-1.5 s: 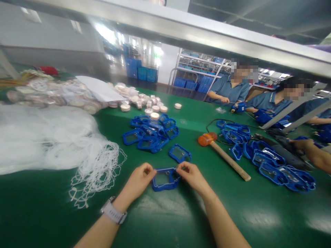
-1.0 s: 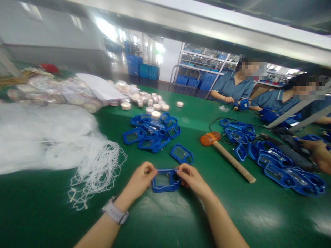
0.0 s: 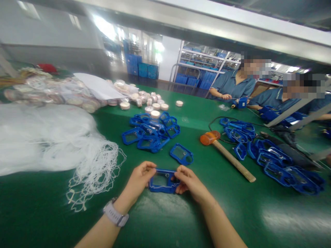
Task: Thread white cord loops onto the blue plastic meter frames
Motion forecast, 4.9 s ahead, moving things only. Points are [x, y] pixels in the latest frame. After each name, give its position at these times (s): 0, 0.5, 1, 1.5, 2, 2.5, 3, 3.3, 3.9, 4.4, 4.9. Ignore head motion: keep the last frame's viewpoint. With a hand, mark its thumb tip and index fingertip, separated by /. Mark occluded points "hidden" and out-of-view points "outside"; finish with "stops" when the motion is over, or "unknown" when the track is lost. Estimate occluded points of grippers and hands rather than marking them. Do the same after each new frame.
blue plastic meter frame: [164, 181] [165, 182] [166, 182] [168, 177] [168, 175] [165, 175] [164, 172] [163, 174] [163, 174] stops
white cord loop: [164, 179] [165, 180] [166, 179] [168, 176] [167, 173] [165, 175] [164, 171] [163, 173] [163, 173] stops
left hand: [156, 169]/[156, 168] [156, 169]/[156, 167] [157, 173]/[158, 166] [156, 173]/[155, 160] [157, 173]/[155, 158] [159, 176]/[156, 158] [164, 184]/[167, 184] [161, 184]/[162, 186] [161, 183]/[161, 185] [160, 182]/[160, 186] [165, 185]/[167, 181]
right hand: [173, 172]/[178, 175] [175, 171]/[178, 176] [183, 177]/[184, 179] [185, 175]/[184, 173] [184, 176]/[184, 172] [180, 178]/[181, 172] [177, 179]/[178, 173] [174, 181]/[176, 175] [175, 180]/[177, 174] [176, 177]/[178, 172] [176, 175]/[175, 168]

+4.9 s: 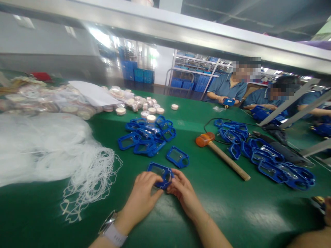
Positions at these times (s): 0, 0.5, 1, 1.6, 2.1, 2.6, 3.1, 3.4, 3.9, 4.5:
blue plastic meter frame: [160, 175] [160, 173] [161, 172] [160, 172] [163, 172] [163, 173] [163, 173] [163, 174] [159, 201] [145, 230]
white cord loop: [160, 174] [160, 172] [161, 171] [160, 171] [163, 171] [163, 171] [163, 172] [163, 173] [159, 200] [145, 229]
left hand: [162, 189]/[164, 185] [165, 186]/[166, 187] [153, 172]/[148, 162] [160, 178]/[151, 160] [152, 174]/[153, 162] [150, 173]/[154, 165] [148, 171]/[153, 164] [149, 172]/[153, 166] [143, 193]/[150, 188] [133, 209]/[135, 217]
right hand: [172, 178]/[171, 171] [170, 179]/[170, 172] [175, 178]/[174, 171] [172, 180]/[172, 169] [173, 180]/[174, 168] [173, 181]/[174, 167] [171, 183]/[173, 169] [175, 178]/[173, 170] [174, 200]/[169, 189] [163, 227]/[159, 212]

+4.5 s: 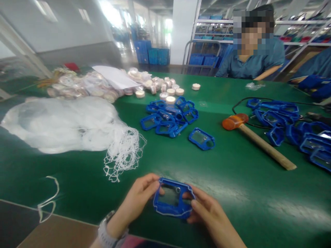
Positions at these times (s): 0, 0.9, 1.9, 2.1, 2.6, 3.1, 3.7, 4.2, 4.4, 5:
blue plastic meter frame: [174, 198] [177, 197] [179, 193] [180, 193] [180, 193] [181, 191] [182, 191] [182, 190] stops
white cord loop: [174, 198] [177, 195] [179, 193] [180, 193] [180, 193] [181, 191] [182, 191] [182, 190] stops
left hand: [161, 180]/[163, 186] [157, 193]/[157, 173] [162, 193]/[158, 172] [163, 194]/[159, 172] [173, 198]/[160, 170] [180, 205]/[157, 172] [184, 209]/[155, 171] [184, 207]/[156, 172] stops
right hand: [191, 199]/[185, 186] [195, 207]/[191, 188] [199, 208]/[194, 190] [199, 209]/[195, 189] [197, 209]/[195, 190] [198, 207]/[196, 189] [192, 214]/[195, 190] [190, 208]/[193, 187] [186, 208]/[193, 186] [190, 206]/[191, 187]

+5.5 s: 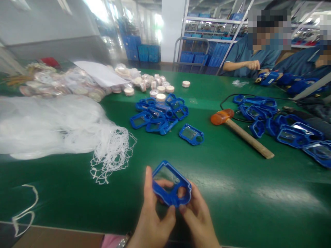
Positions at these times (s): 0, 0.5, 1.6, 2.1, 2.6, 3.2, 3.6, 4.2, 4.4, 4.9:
blue plastic meter frame: [172, 184] [172, 184] [170, 185] [171, 187] [173, 189] [173, 191] [174, 195] [171, 198] [174, 209] [176, 212]
white cord loop: [172, 184] [172, 184] [170, 185] [171, 187] [173, 189] [173, 191] [174, 195] [171, 198] [174, 209] [176, 212]
left hand: [173, 201]/[146, 170] [172, 201]/[146, 170] [169, 202]/[150, 166] [168, 206]/[152, 167] [168, 208]/[152, 167] [166, 210]/[152, 168] [165, 215]/[155, 171] [161, 219]/[159, 168] [162, 226]/[165, 173] [164, 207]/[163, 175]
right hand: [180, 201]/[183, 181] [179, 200]/[181, 181] [182, 201]/[177, 186] [183, 197]/[176, 191] [186, 201]/[178, 191] [185, 201]/[177, 194] [186, 205]/[179, 202] [185, 209]/[176, 207] [189, 208]/[181, 187] [189, 208]/[180, 182]

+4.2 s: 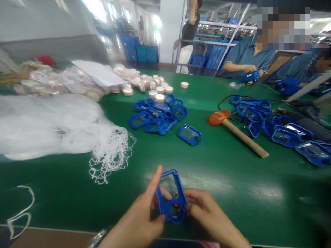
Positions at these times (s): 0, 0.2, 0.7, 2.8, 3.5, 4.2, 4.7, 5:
blue plastic meter frame: [171, 196] [174, 206] [175, 210] hidden [249, 160] stops
blue plastic meter frame: [190, 135] [190, 135] [190, 135] [190, 135] [186, 153] [188, 158] stops
white cord loop: [171, 196] [174, 206] [175, 210] hidden [249, 159] stops
white cord loop: hidden hidden hidden hidden hidden [151, 189] [174, 190] [180, 192]
left hand: [161, 217]/[159, 168] [162, 224]/[165, 172] [164, 206]/[162, 174] [161, 172]/[165, 156] [112, 164]/[116, 166] [133, 179]/[134, 184] [148, 182]/[153, 172] [169, 196]/[172, 200]
right hand: [184, 207]/[175, 205] [188, 206]/[180, 186] [188, 206]/[179, 181] unknown

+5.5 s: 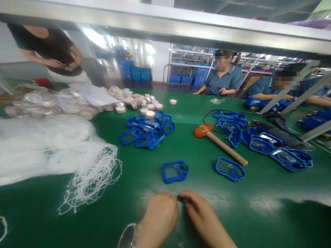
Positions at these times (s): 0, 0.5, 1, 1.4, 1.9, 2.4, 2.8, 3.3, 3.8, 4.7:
blue plastic meter frame: [175, 172] [175, 172] [175, 172] [175, 172] [175, 172] [173, 173] [172, 174] [171, 176] [171, 177] [170, 180]
white cord loop: [178, 210] [170, 195] [175, 198] [168, 192] [174, 171] [173, 172] [172, 173] [171, 175] [171, 177] [170, 179]
left hand: [174, 205]/[176, 208] [171, 190]/[167, 191] [174, 192]/[173, 191] [162, 179]/[161, 182] [166, 165]/[162, 168] [164, 162]/[160, 167] [164, 164]/[162, 162] [163, 163]/[165, 162] [163, 163]/[167, 162] [163, 166]/[166, 167]
right hand: [188, 206]/[178, 198] [181, 199]/[176, 182] [177, 197]/[169, 194] [183, 187]/[179, 191] [183, 159]/[185, 164] [180, 162]/[184, 166] [179, 164]/[175, 165] [181, 167]/[176, 166] [181, 168]/[177, 169] [178, 171]/[176, 174]

